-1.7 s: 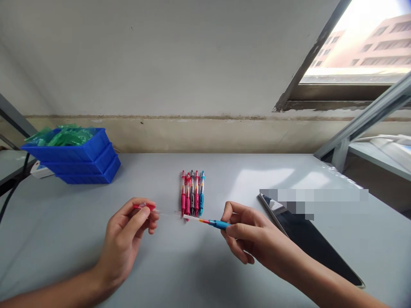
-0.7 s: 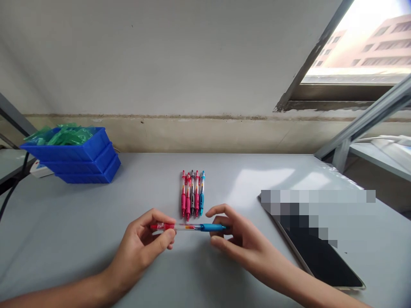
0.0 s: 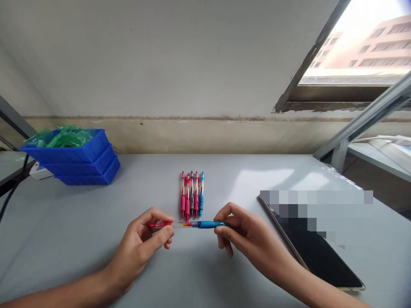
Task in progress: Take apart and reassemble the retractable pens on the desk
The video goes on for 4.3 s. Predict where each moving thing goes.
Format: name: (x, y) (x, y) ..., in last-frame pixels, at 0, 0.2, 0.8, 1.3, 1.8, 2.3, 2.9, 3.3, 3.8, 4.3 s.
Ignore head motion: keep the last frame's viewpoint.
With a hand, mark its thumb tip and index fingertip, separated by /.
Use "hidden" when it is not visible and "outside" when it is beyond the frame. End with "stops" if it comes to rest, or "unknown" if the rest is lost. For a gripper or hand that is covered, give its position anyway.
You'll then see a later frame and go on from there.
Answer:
pen with blue grip and red top: (191, 224) (191, 225) (186, 225) (173, 229) (173, 232) (172, 232) (169, 234) (171, 231) (169, 231) (174, 192)
left hand: (172, 227)/(173, 227) (174, 227)/(173, 228) (173, 222)/(171, 215) (169, 207)/(162, 188) (170, 208)/(161, 194) (167, 203)/(158, 196) (165, 204)/(157, 194) (165, 203)/(156, 193) (162, 200)/(153, 194) (176, 172)/(172, 163)
right hand: (215, 229)/(220, 231) (216, 225)/(220, 233) (204, 238)/(217, 257) (211, 232)/(229, 246) (209, 236)/(225, 249) (209, 237)/(208, 241) stops

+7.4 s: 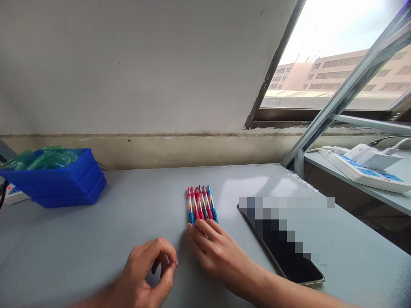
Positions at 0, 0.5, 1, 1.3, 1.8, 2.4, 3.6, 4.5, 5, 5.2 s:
pen with blue grip and red top: (191, 210) (178, 250) (179, 258) (179, 256) (177, 251) (178, 251) (180, 251) (179, 248) (180, 242) (181, 242)
left hand: (170, 264)/(173, 271) (171, 229)/(176, 227) (172, 233)/(169, 233) (173, 233)/(165, 233) (169, 230)/(161, 227) (164, 222)/(160, 222) (151, 216)/(150, 215) (154, 216)/(153, 216) (167, 227)/(157, 225) (166, 227)/(153, 227)
right hand: (196, 239)/(189, 241) (193, 294)/(182, 306) (186, 262)/(171, 285) (187, 272)/(180, 279) (187, 270)/(186, 270) (188, 280)/(193, 271) (189, 280)/(197, 272) (192, 277)/(196, 267) (194, 260)/(203, 263) (195, 256)/(203, 261)

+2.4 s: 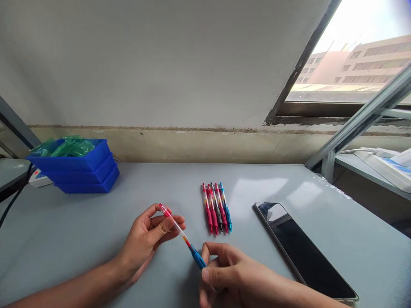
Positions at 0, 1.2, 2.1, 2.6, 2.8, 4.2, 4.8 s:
pen with blue grip and red top: (189, 246) (191, 246) (190, 242) (192, 237) (192, 236) (200, 240) (200, 240)
left hand: (178, 215)/(172, 215) (162, 208)/(162, 206) (166, 208)/(166, 208) (180, 220)/(170, 218) (180, 220)/(165, 218) (186, 244)/(178, 244) (183, 232)/(189, 232)
right hand: (202, 276)/(206, 267) (203, 276)/(210, 268) (205, 273)/(208, 264) (207, 256)/(216, 261) (208, 252)/(216, 258) (213, 245)/(217, 240) (207, 246)/(200, 249)

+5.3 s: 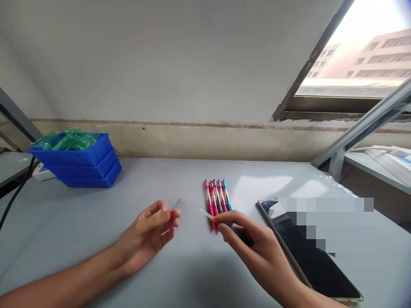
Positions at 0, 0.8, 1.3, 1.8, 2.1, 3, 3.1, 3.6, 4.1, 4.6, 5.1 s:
pen with blue grip and red top: (216, 222) (219, 221) (220, 220) (221, 216) (221, 218) (199, 238) (197, 235) (196, 240) (190, 233) (188, 230) (175, 225)
left hand: (172, 209)/(164, 211) (180, 221)/(178, 215) (178, 209)/(173, 213) (180, 217)/(173, 213) (179, 217)/(174, 202) (189, 238)/(189, 237) (189, 236)/(188, 235) (189, 241)/(187, 240) (185, 234)/(183, 232) (184, 228)/(181, 227) (176, 208)/(175, 193)
right hand: (221, 225)/(213, 226) (223, 225)/(213, 226) (225, 226)/(216, 225) (224, 220)/(217, 223) (224, 223)/(217, 224) (221, 247)/(196, 230) (221, 238)/(200, 216) (207, 250)/(209, 261) (211, 231)/(213, 257) (211, 237)/(213, 249) (202, 242)/(203, 259)

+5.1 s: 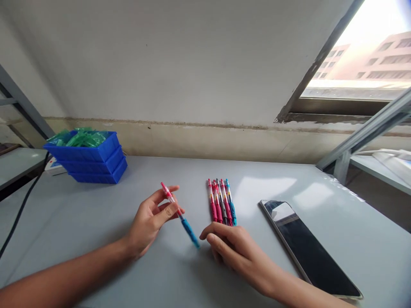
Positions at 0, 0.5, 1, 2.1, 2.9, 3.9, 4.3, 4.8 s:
pen with blue grip and red top: (181, 217) (181, 229) (181, 228) (186, 205) (191, 197) stops
pink retractable pen: (213, 204) (213, 204) (213, 204) (213, 204) (229, 204) (195, 226) stops
left hand: (181, 202)/(180, 189) (187, 206)/(180, 191) (187, 206)/(178, 191) (189, 183)/(184, 171) (189, 213)/(185, 202) (181, 209)/(182, 216) (179, 207)/(181, 215) (178, 207)/(179, 213)
right hand: (206, 235)/(207, 252) (206, 234)/(203, 249) (206, 236)/(204, 249) (214, 238)/(207, 243) (242, 212)/(236, 210) (210, 238)/(212, 261) (211, 230)/(197, 242) (208, 242)/(211, 244)

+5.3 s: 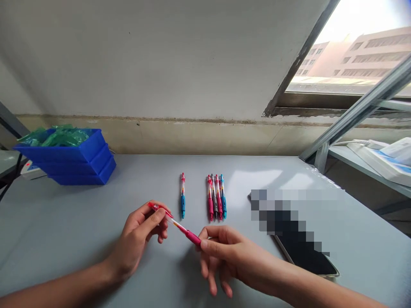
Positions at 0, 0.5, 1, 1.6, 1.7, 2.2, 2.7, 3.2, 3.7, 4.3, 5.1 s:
pink retractable pen: (184, 230) (185, 232) (184, 231) (185, 226) (185, 226) (188, 228) (189, 225) (188, 222) (188, 221) (185, 222) (167, 225)
left hand: (168, 209)/(169, 217) (166, 208)/(168, 218) (156, 201)/(158, 212) (148, 194)/(150, 202) (151, 194)/(154, 203) (171, 214)/(175, 219) (171, 211)/(172, 217) (172, 210)/(173, 216) (175, 211)/(174, 213) (173, 214)/(172, 215) (169, 201)/(164, 186)
right hand: (198, 240)/(202, 249) (199, 238)/(200, 255) (198, 258)/(210, 250) (202, 257)/(213, 250) (200, 253)/(212, 247) (199, 235)/(209, 249) (199, 236)/(204, 239) (202, 227)/(209, 244) (206, 216)/(208, 254) (203, 222)/(208, 256) (200, 223)/(192, 241)

